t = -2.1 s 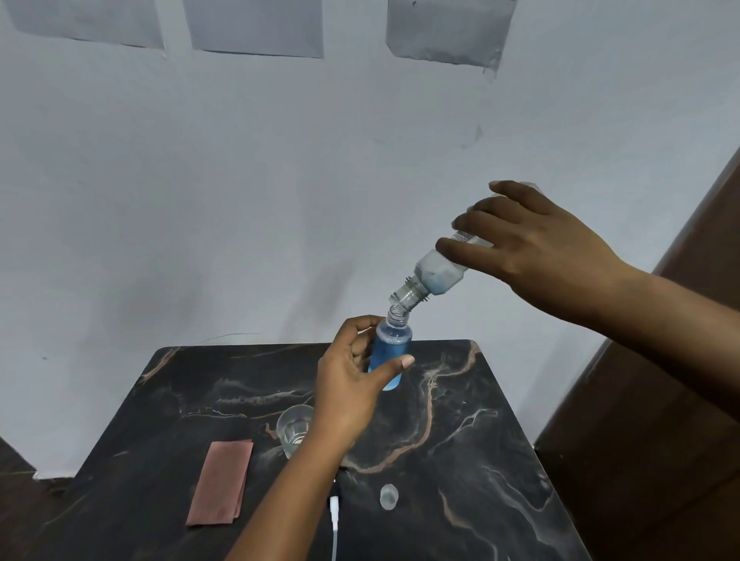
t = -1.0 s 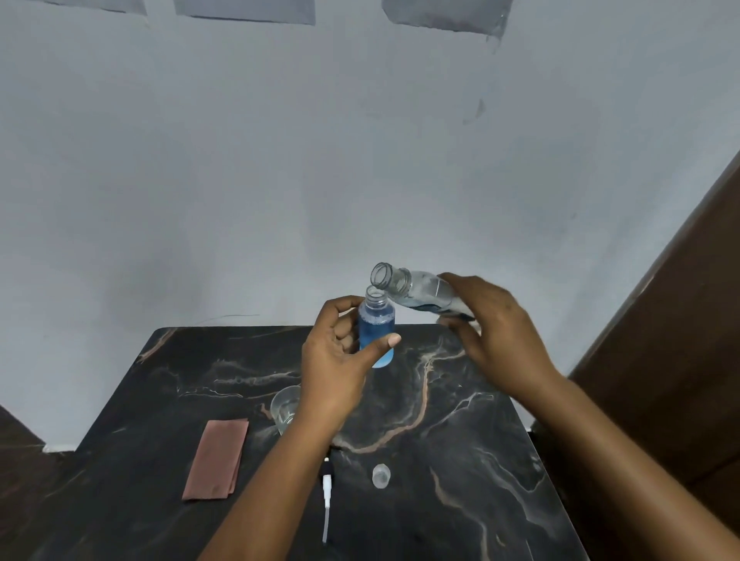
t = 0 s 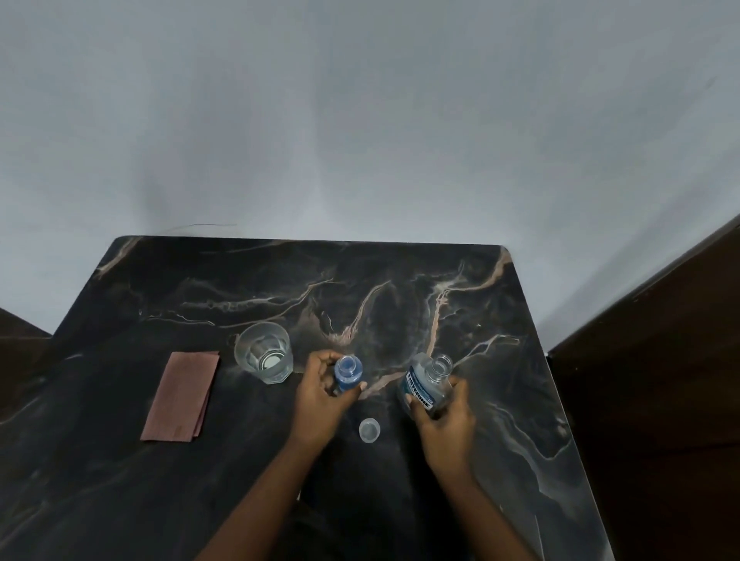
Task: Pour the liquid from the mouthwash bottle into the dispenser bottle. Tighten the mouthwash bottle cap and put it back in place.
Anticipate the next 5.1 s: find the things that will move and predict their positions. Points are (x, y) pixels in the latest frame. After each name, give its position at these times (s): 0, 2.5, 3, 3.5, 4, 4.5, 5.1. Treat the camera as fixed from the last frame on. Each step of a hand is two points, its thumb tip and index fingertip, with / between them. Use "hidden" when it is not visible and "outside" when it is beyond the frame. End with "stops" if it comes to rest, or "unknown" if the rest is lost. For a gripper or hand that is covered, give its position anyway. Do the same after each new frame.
clear mouthwash bottle with blue label: (424, 385) hidden (355, 355) (337, 364) (298, 371) (305, 379) (303, 384)
translucent white bottle cap: (369, 430) hidden (408, 308) (364, 306) (323, 314) (325, 329) (326, 332)

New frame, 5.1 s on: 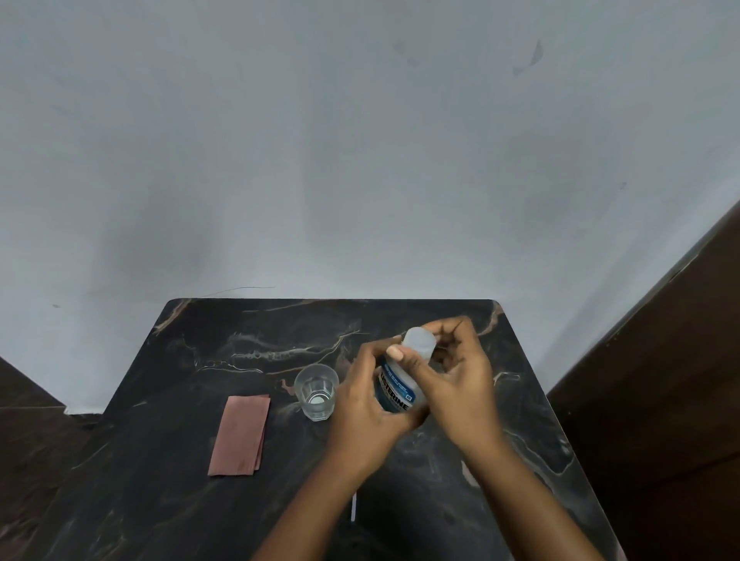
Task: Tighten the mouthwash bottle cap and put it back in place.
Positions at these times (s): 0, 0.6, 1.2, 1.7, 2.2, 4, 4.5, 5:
clear mouthwash bottle with blue label: (400, 381) (404, 377) (411, 370) (435, 390) (446, 377) hidden hidden hidden
translucent white bottle cap: (419, 342) (421, 338) (416, 335) (454, 358) (445, 343) hidden hidden hidden
left hand: (433, 404)/(400, 343) (439, 398)/(407, 338) (435, 398)/(405, 341) (458, 414)/(433, 356) (465, 402)/(434, 345) unknown
right hand: (394, 348)/(420, 331) (415, 345)/(403, 323) (416, 370)/(419, 330) (434, 374)/(432, 344) (445, 427)/(448, 377) unknown

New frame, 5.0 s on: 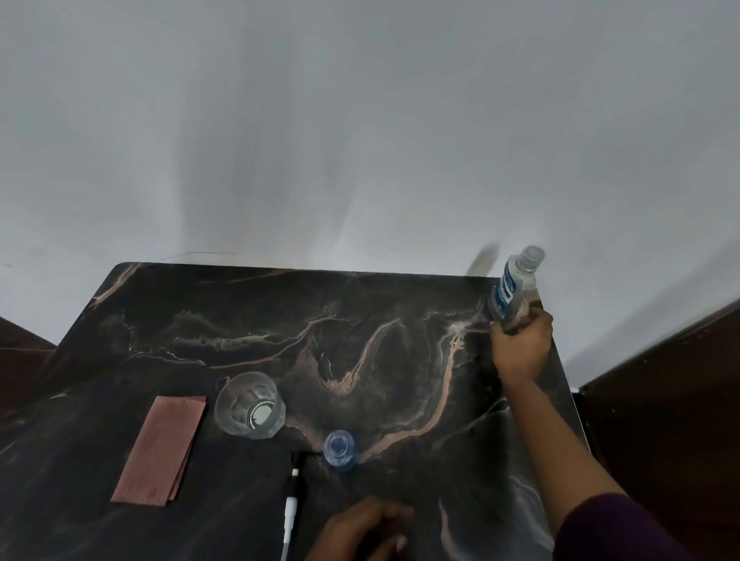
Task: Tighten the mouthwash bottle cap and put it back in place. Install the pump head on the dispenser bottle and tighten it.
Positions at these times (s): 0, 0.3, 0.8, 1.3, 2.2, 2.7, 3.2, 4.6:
small blue dispenser bottle: (340, 450) (340, 450) (340, 450) (340, 450) (340, 450) (342, 453) (331, 455) (163, 451)
black pump head with white tube: (294, 485) (294, 485) (294, 485) (294, 494) (377, 448) (362, 416) (335, 426) (150, 319)

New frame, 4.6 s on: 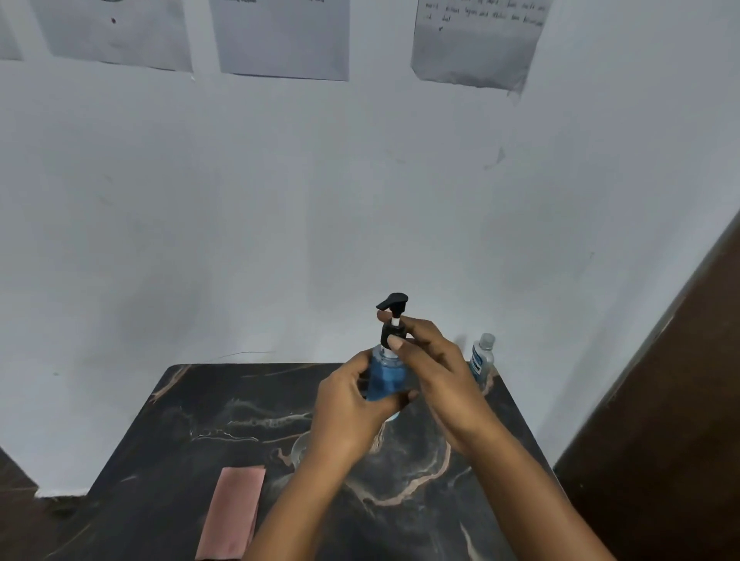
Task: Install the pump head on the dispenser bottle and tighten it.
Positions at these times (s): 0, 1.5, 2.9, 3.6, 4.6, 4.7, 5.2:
small blue dispenser bottle: (386, 378) (411, 378) (407, 385) (404, 402) (392, 525) stops
black pump head with white tube: (394, 327) (427, 335) (417, 340) (412, 362) (402, 502) (400, 507) (396, 501)
left hand: (415, 394)/(399, 361) (437, 394)/(426, 363) (431, 399)/(422, 358) (421, 410)/(415, 368) (389, 531)/(399, 516) (389, 537)/(394, 521) (374, 553)/(378, 486)
right hand: (388, 340)/(384, 314) (412, 345)/(421, 332) (409, 352)/(398, 340) (405, 375)/(398, 356) (392, 515)/(394, 490) (392, 519)/(393, 492) (396, 532)/(413, 476)

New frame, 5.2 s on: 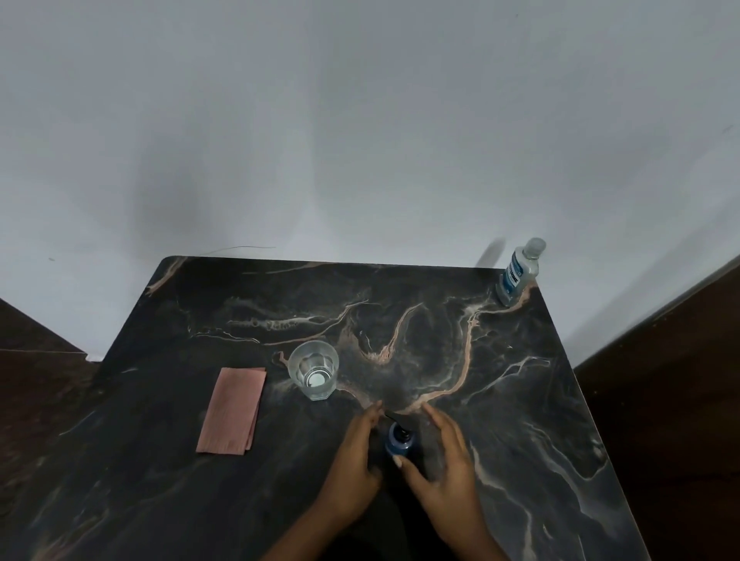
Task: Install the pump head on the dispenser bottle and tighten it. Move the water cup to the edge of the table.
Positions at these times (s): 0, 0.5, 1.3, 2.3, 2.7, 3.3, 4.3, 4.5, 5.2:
clear glass water cup: (313, 369) (313, 369) (287, 324) (251, 261) stops
left hand: (374, 468)/(382, 405) (305, 421)/(284, 384) (301, 346)/(274, 307) (260, 276)/(225, 248) (261, 367)/(208, 338) (373, 445)/(372, 425) (401, 425)/(415, 424) (403, 427)/(417, 430) (400, 423)/(417, 438)
right hand: (398, 460)/(422, 405) (311, 468)/(321, 403) (289, 340)/(304, 307) (250, 281)/(271, 246) (247, 350)/(272, 308) (403, 433)/(405, 393) (404, 421)/(392, 442) (403, 420)/(392, 439) (404, 422)/(393, 434)

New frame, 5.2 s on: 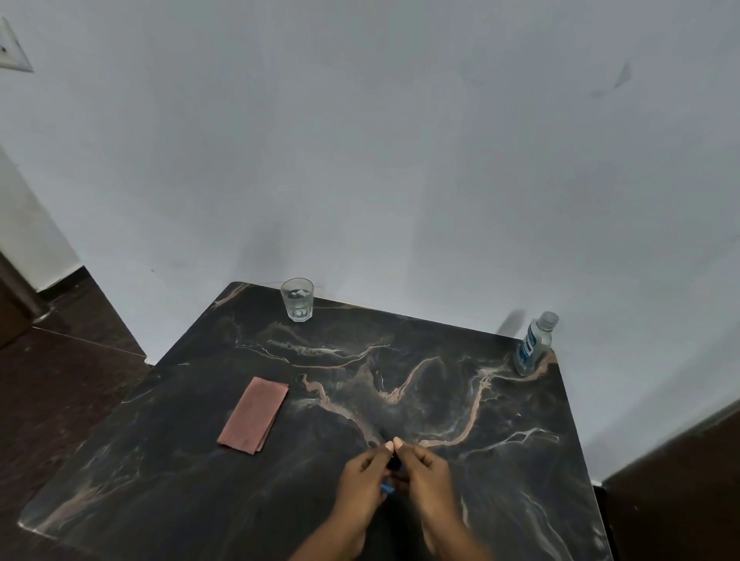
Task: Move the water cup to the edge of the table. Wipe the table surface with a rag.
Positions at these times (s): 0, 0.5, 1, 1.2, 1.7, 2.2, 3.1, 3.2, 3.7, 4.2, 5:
folded pink rag: (253, 415) (253, 415) (253, 415) (253, 415) (253, 415) (260, 410) (323, 465) (323, 465) (336, 431) (343, 434) (334, 408)
left hand: (391, 446)/(404, 464) (390, 448)/(404, 464) (391, 448)/(405, 463) (392, 454)/(405, 458) (304, 459)/(298, 435) (263, 433)/(252, 401) (288, 517)/(303, 477) (275, 503)/(304, 460) (253, 523)/(266, 441) stops
right hand: (394, 446)/(382, 454) (394, 445)/(380, 456) (394, 446)/(381, 457) (394, 448)/(380, 456) (358, 425)/(353, 407) (268, 430)/(254, 405) (297, 511)/(302, 498) (269, 544)/(302, 495) (300, 457)/(325, 420) (322, 433)/(332, 413) (319, 419)/(323, 388)

